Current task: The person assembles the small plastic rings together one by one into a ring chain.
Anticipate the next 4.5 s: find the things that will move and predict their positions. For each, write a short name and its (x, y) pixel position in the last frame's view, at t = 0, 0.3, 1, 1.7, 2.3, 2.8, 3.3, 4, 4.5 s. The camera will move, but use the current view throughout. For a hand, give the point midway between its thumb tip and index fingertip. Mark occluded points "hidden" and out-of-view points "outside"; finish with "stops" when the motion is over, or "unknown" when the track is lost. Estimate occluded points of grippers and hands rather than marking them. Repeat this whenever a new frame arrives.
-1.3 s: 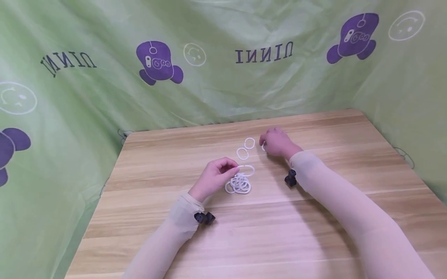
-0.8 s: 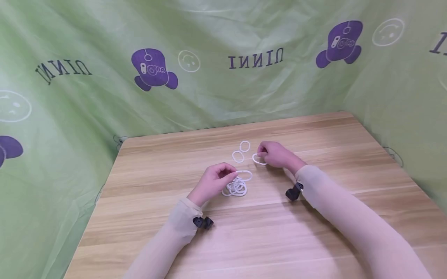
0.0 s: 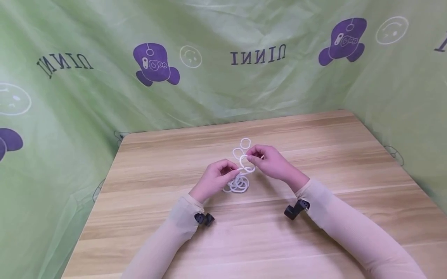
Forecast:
white plastic ring: (247, 163) (247, 163) (246, 162) (241, 158) (230, 153) (228, 155) (228, 155) (234, 158) (237, 164)
white plastic ring: (245, 143) (245, 143) (245, 143) (245, 143) (245, 143) (244, 143) (250, 152) (251, 155) (247, 158)
left hand: (240, 172) (239, 171) (240, 172) (239, 170) (225, 159) (223, 159) (224, 159) (228, 163) (234, 167)
right hand: (247, 158) (247, 158) (248, 158) (246, 156) (250, 146) (247, 139) (252, 148) (251, 149) (248, 151)

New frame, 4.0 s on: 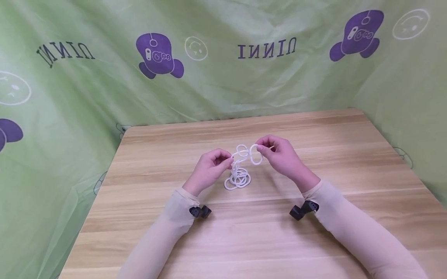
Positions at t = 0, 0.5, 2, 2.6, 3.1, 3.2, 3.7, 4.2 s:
white plastic ring: (256, 154) (252, 157) (241, 156) (235, 154) (239, 158) (239, 158) (242, 161) (243, 164)
white plastic ring: (242, 150) (242, 150) (242, 150) (242, 150) (243, 151) (243, 156) (254, 164) (260, 148)
right hand: (257, 147) (254, 149) (245, 151) (245, 153) (249, 153) (249, 154) (259, 158) (258, 144)

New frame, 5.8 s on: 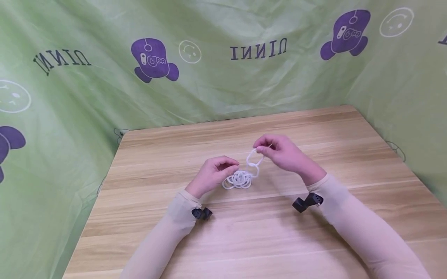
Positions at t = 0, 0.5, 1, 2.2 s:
white plastic ring chain: (242, 177) (267, 169) (282, 164) (258, 162)
white plastic ring: (255, 157) (297, 131) (333, 124) (314, 154)
left hand: (239, 168) (238, 177) (234, 180) (197, 173)
right hand: (256, 149) (303, 123) (342, 115) (320, 150)

